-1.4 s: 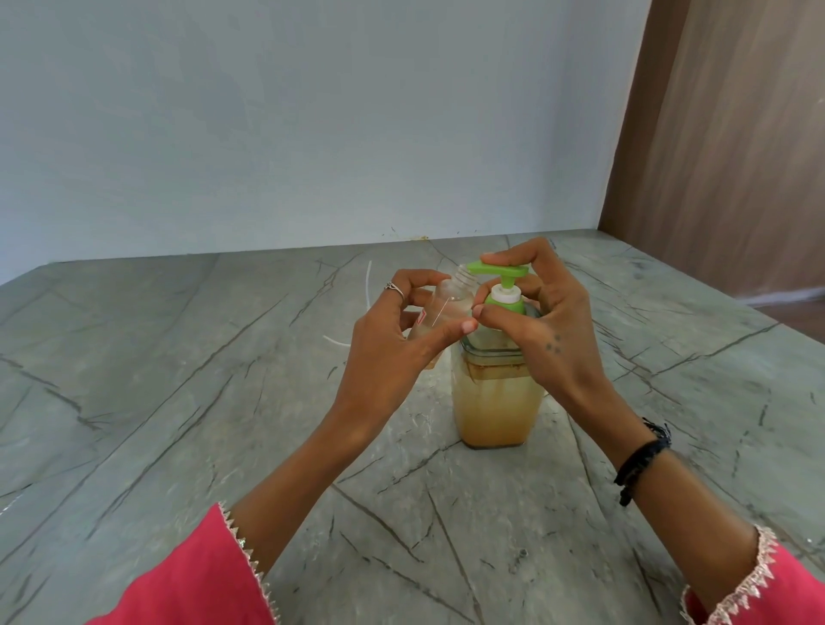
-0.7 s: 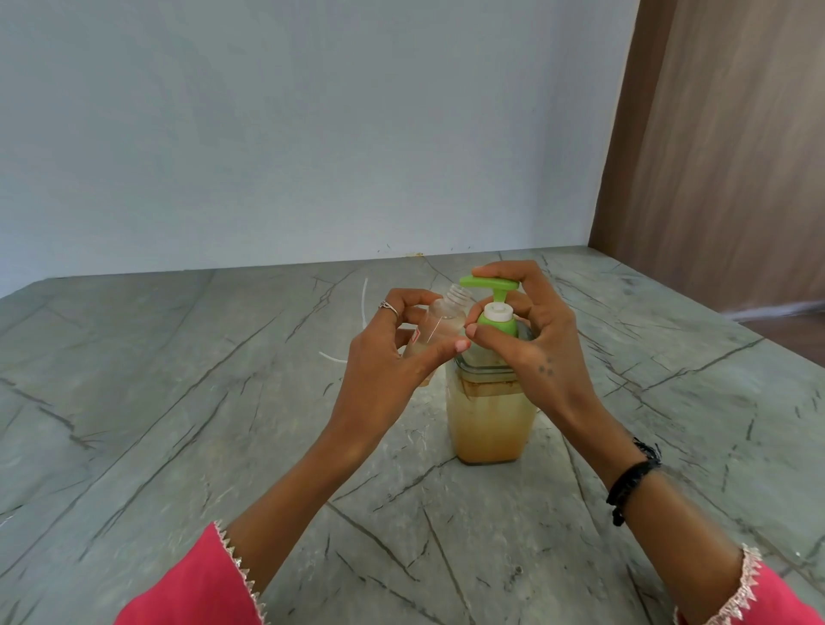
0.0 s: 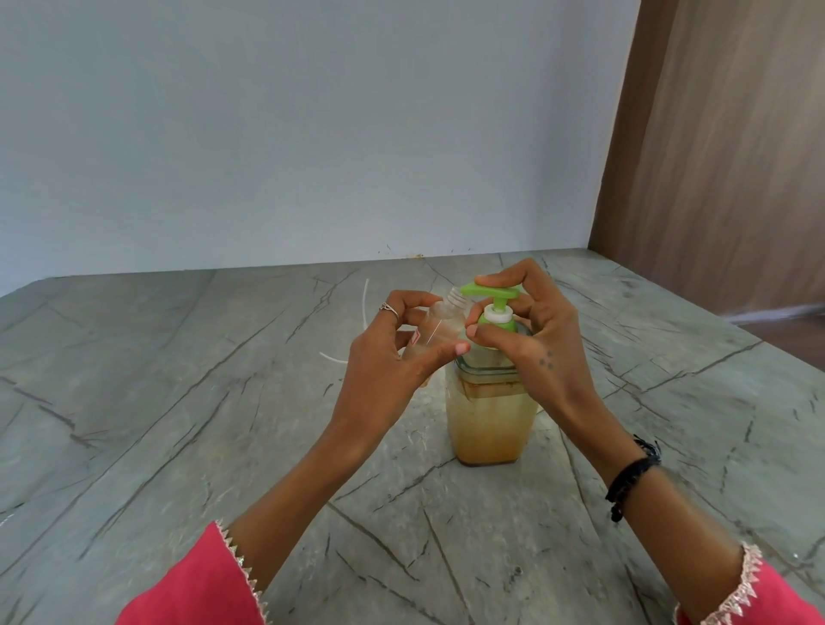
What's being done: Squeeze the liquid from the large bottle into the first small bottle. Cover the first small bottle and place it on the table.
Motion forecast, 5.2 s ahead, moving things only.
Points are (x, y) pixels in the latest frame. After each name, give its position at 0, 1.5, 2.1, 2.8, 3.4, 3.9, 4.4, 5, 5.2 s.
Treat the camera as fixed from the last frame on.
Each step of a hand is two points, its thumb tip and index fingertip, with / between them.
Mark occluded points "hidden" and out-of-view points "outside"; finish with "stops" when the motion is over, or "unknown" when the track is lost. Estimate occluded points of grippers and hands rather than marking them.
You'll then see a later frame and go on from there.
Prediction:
slim clear small bottle: (436, 334) (426, 342) (335, 416) (306, 406) (269, 396) (268, 396) (269, 396) (280, 400) (298, 407)
blue spray cap with tube: hidden hidden (362, 384) (362, 384) (362, 384) (364, 379) (337, 380) (278, 379) (244, 378)
left hand: (472, 335)/(444, 296) (453, 336)/(429, 304) (363, 414)/(335, 377) (333, 399)/(296, 367) (293, 391)/(260, 358) (293, 389)/(258, 359) (293, 389)/(260, 360) (304, 391)/(271, 364) (322, 397)/(289, 367)
right hand: (465, 322)/(479, 287) (469, 324)/(500, 251) (370, 392)/(357, 384) (364, 405)/(363, 383) (344, 372)/(336, 367) (325, 356)/(321, 355) (305, 361)/(306, 365) (288, 321)/(298, 325) (315, 337)/(324, 347)

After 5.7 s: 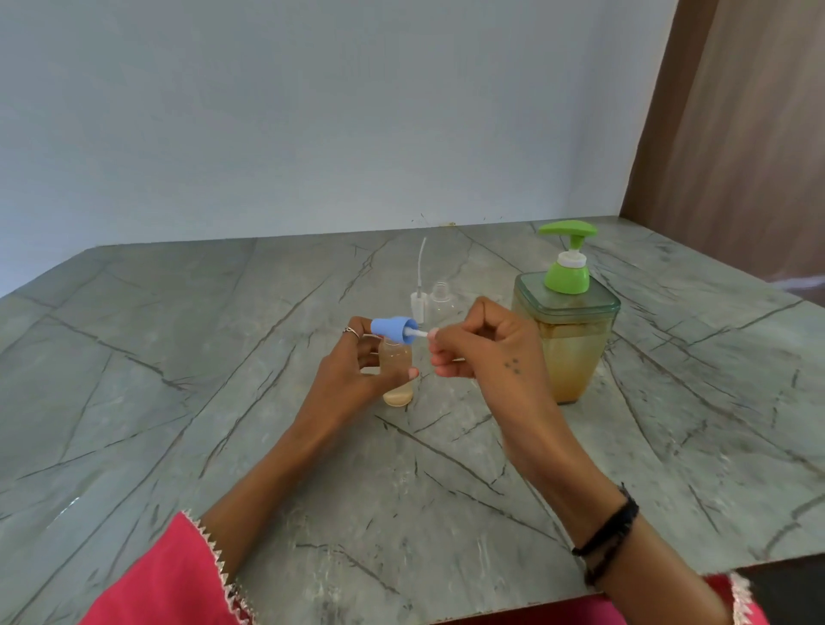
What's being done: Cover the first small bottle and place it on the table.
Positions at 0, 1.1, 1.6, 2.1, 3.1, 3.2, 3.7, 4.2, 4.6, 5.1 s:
slim clear small bottle: (396, 370) (411, 379) (412, 377) (411, 376) (405, 373) stops
blue spray cap with tube: (393, 330) (445, 262) (403, 264) (394, 284) (379, 316) (376, 318) (382, 319) (385, 323) stops
left hand: (419, 366)/(398, 333) (436, 383)/(410, 347) (435, 382)/(412, 345) (433, 380)/(411, 343) (430, 374)/(408, 335) stops
right hand: (434, 335)/(456, 349) (415, 305)/(465, 223) (402, 303)/(427, 222) (401, 312)/(406, 251) (413, 332)/(385, 289) (417, 328)/(386, 294) (389, 335)/(408, 301) (386, 343)/(422, 281) (427, 303)/(421, 286) (451, 288)/(438, 283)

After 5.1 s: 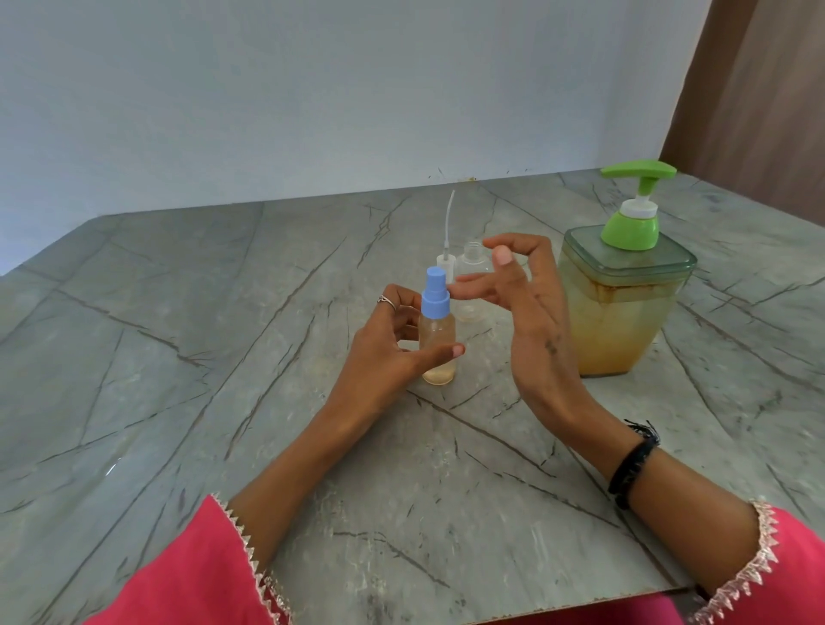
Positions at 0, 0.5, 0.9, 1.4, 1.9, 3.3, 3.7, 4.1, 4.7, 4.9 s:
slim clear small bottle: (438, 344) (437, 345) (438, 346) (438, 346) (436, 347) (406, 332) (395, 321) (382, 315) (373, 298) (373, 298)
blue spray cap with tube: (436, 294) (437, 291) (440, 294) (435, 295) (438, 295) (403, 284) (390, 275) (374, 268) (368, 253) (368, 253)
left hand: (465, 341)/(435, 304) (467, 343)/(438, 306) (467, 341)/(436, 302) (471, 338)/(434, 300) (464, 336)/(435, 302) (435, 321)/(387, 280) (415, 328)/(383, 284) (394, 322)/(369, 322) (389, 318)/(382, 314) (391, 319)/(389, 315)
right hand: (498, 246)/(478, 241) (425, 312)/(466, 257) (435, 311)/(454, 262) (426, 313)/(454, 259) (415, 318)/(440, 258) (397, 359)/(429, 350) (406, 340)/(416, 343) (411, 339)/(402, 322) (404, 337)/(386, 309) (404, 339)/(385, 310)

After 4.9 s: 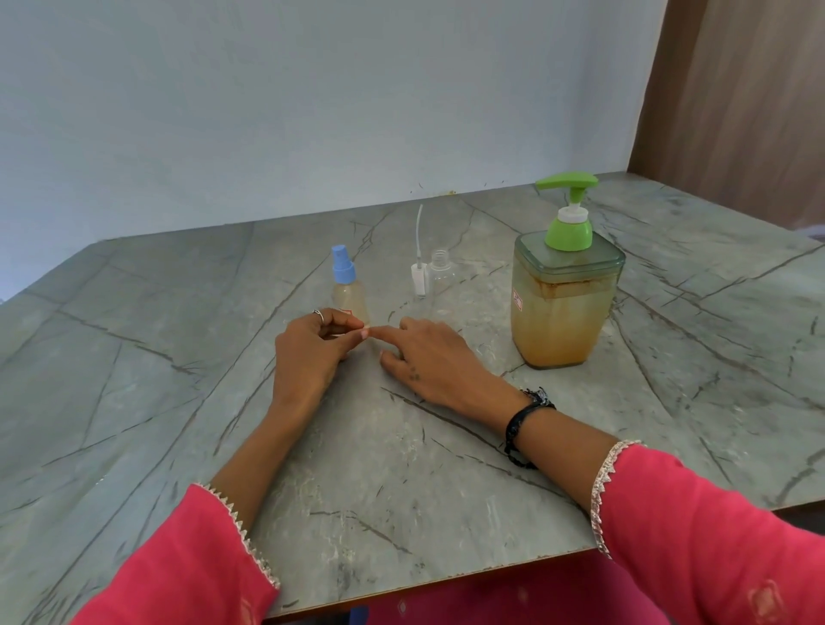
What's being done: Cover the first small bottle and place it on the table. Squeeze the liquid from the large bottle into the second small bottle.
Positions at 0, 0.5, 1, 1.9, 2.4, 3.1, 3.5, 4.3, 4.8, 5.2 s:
wider clear small bottle: (442, 273) (442, 273) (442, 284) (445, 309) (464, 274) (466, 234) (460, 225) (462, 229) stops
left hand: (367, 324)/(363, 320) (390, 315)/(390, 313) (442, 304)/(417, 269) (462, 310)/(445, 281) (480, 283)/(470, 247) (484, 240)/(480, 202) (479, 226)/(461, 201) (483, 229)/(467, 203) (488, 227)/(474, 198) (490, 232)/(473, 206)
right hand: (379, 341)/(362, 316) (423, 298)/(438, 264) (440, 321)/(466, 253) (453, 305)/(439, 232) (562, 224)/(574, 189) (518, 212)/(525, 172) (522, 207)/(527, 167) (518, 216)/(530, 164) (509, 207)/(530, 173) (510, 206)/(527, 183)

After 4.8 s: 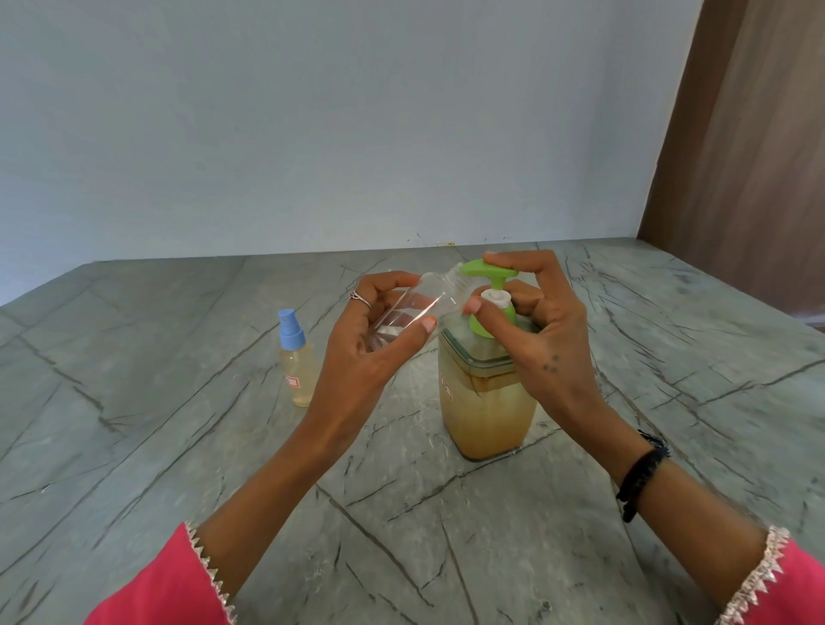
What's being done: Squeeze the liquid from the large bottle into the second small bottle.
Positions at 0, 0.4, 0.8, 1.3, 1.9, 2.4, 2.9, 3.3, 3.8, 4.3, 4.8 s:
left hand: (431, 319)/(422, 281) (433, 325)/(424, 288) (436, 320)/(426, 284) (435, 327)/(422, 293) (436, 322)/(427, 285) (440, 323)/(424, 284) (436, 324)/(424, 286) (434, 324)/(425, 287) (433, 324)/(424, 284) (436, 327)/(421, 283) (441, 333)/(424, 288)
right hand: (465, 294)/(486, 261) (468, 290)/(485, 270) (460, 313)/(478, 249) (458, 305)/(480, 283) (462, 307)/(479, 265) (466, 308)/(476, 257) (487, 283)/(477, 261) (480, 300)/(475, 264) (473, 290)/(477, 261) (473, 295)/(478, 262) (476, 290)/(478, 272)

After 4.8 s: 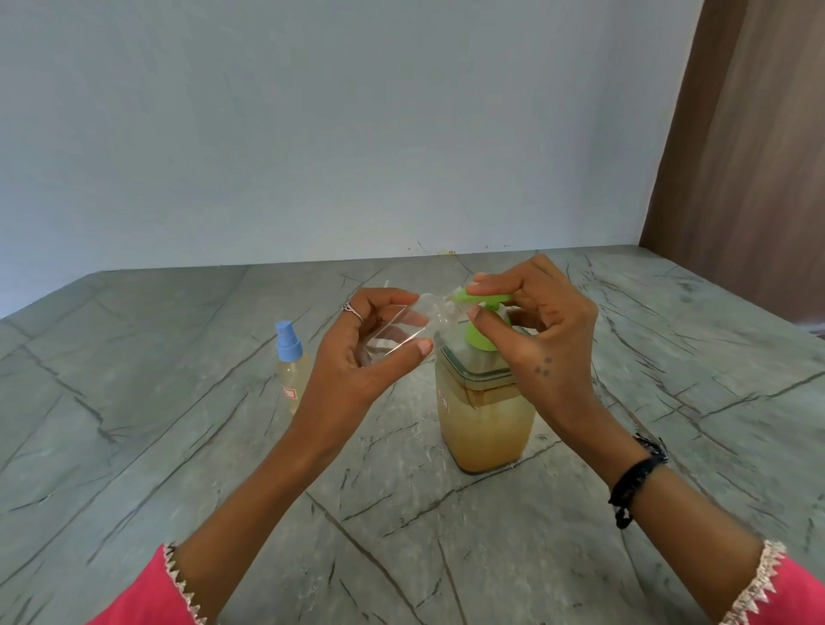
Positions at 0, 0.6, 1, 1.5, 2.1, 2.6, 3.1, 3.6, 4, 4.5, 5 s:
right hand: (471, 303)/(472, 285) (470, 306)/(473, 274) (472, 305)/(473, 286) (479, 310)/(473, 276) (493, 302)/(475, 281) (480, 304)/(474, 285) (474, 318)/(475, 277) (488, 298)/(474, 290) (480, 311)/(471, 274) (485, 299)/(472, 290) (479, 302)/(474, 283)

